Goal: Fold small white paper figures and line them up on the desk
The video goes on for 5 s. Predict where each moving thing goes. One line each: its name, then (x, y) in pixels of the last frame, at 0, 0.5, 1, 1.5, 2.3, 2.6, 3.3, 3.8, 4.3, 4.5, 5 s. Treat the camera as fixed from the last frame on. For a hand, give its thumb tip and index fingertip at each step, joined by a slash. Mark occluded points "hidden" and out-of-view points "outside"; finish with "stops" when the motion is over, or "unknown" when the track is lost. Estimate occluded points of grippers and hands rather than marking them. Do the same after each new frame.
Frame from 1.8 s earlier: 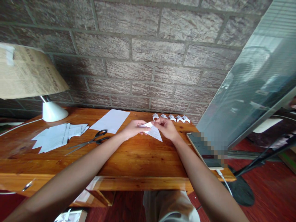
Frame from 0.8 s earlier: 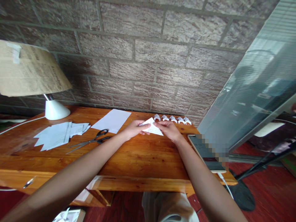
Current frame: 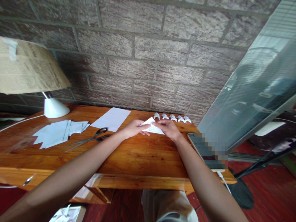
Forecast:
white folded paper triangle: (152, 126) (151, 127) (149, 127) (146, 121) (148, 122) (148, 124) (148, 124) (147, 125) (148, 127) (148, 127) (147, 122)
left hand: (152, 125)/(151, 129) (151, 127)/(151, 129) (150, 127)/(150, 123) (148, 120)/(149, 117) (149, 119)/(146, 117) (150, 123)/(150, 122) (151, 124)/(151, 121) (151, 126)/(151, 122) (151, 129)/(150, 127) (151, 128)/(150, 126) (148, 122)/(148, 119)
right hand: (153, 124)/(154, 127) (152, 124)/(155, 128) (153, 121)/(153, 126) (151, 124)/(150, 125) (150, 125)/(149, 125) (151, 124)/(150, 124) (152, 125)/(152, 122) (151, 126)/(152, 123) (151, 125)/(152, 126) (152, 124)/(151, 125) (148, 126)/(149, 130)

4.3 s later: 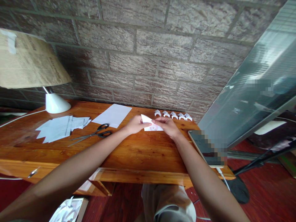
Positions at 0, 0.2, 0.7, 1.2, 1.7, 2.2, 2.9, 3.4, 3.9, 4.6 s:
white folded paper triangle: (150, 124) (149, 124) (149, 119) (148, 118) (148, 119) (153, 115) (158, 110) (159, 111) (150, 117) (153, 117)
left hand: (153, 125)/(152, 124) (153, 125)/(152, 122) (150, 118)/(150, 116) (150, 117)/(149, 116) (146, 111)/(146, 117) (150, 115)/(147, 124) (152, 116)/(150, 118) (150, 114)/(152, 117) (149, 118)/(150, 109) (150, 119)/(152, 111)
right hand: (153, 121)/(153, 123) (153, 121)/(152, 122) (150, 123)/(150, 127) (149, 122)/(150, 126) (149, 121)/(151, 125) (153, 118)/(154, 121) (158, 113)/(158, 118) (158, 114)/(159, 119) (154, 117)/(153, 121) (156, 116)/(156, 115)

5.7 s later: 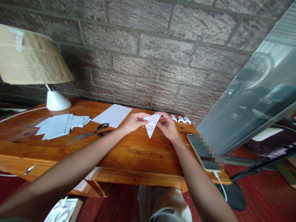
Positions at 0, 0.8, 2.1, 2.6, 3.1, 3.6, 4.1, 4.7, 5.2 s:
left hand: (150, 123)/(151, 117) (149, 119)/(150, 115) (149, 118)/(149, 114) (152, 120)/(152, 122) (151, 120)/(151, 124) (150, 115)/(152, 117) (153, 120)/(154, 116) (155, 121)/(156, 117) (151, 116)/(151, 113)
right hand: (154, 121)/(155, 114) (150, 126)/(149, 124) (153, 123)/(153, 117) (154, 119)/(153, 118) (152, 120)/(150, 116) (155, 118)/(155, 118) (157, 116)/(158, 117) (156, 119)/(158, 115) (153, 120)/(154, 116)

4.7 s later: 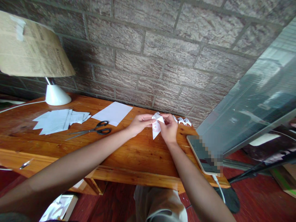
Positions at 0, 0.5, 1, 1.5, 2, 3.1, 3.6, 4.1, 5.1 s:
white folded paper triangle: (156, 125) (150, 121) (149, 118) (150, 119) (150, 119) (150, 124) stops
left hand: (157, 121)/(158, 117) (153, 116)/(153, 113) (151, 113)/(150, 111) (151, 115)/(151, 112) (151, 116)/(151, 114) (154, 117)/(155, 115) (152, 116)/(153, 115) (153, 116)/(155, 116) (155, 117)/(154, 116)
right hand: (158, 119)/(160, 116) (155, 120)/(156, 116) (152, 124)/(153, 114) (160, 115)/(156, 118) (154, 120)/(151, 117) (156, 118)/(153, 115) (156, 118)/(153, 115) (157, 118)/(153, 115) (157, 120)/(156, 113)

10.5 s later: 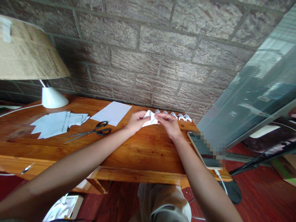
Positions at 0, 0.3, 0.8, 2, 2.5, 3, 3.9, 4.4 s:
left hand: (154, 118)/(153, 116) (153, 115)/(153, 116) (152, 113)/(151, 116) (152, 114)/(153, 116) (154, 115)/(153, 115) (151, 111)/(152, 112) stops
right hand: (156, 116)/(156, 115) (156, 116)/(156, 115) (155, 117)/(155, 115) (154, 118)/(155, 118) (155, 117)/(155, 117) (154, 118)/(152, 118) (154, 118)/(154, 116) (154, 117)/(151, 118)

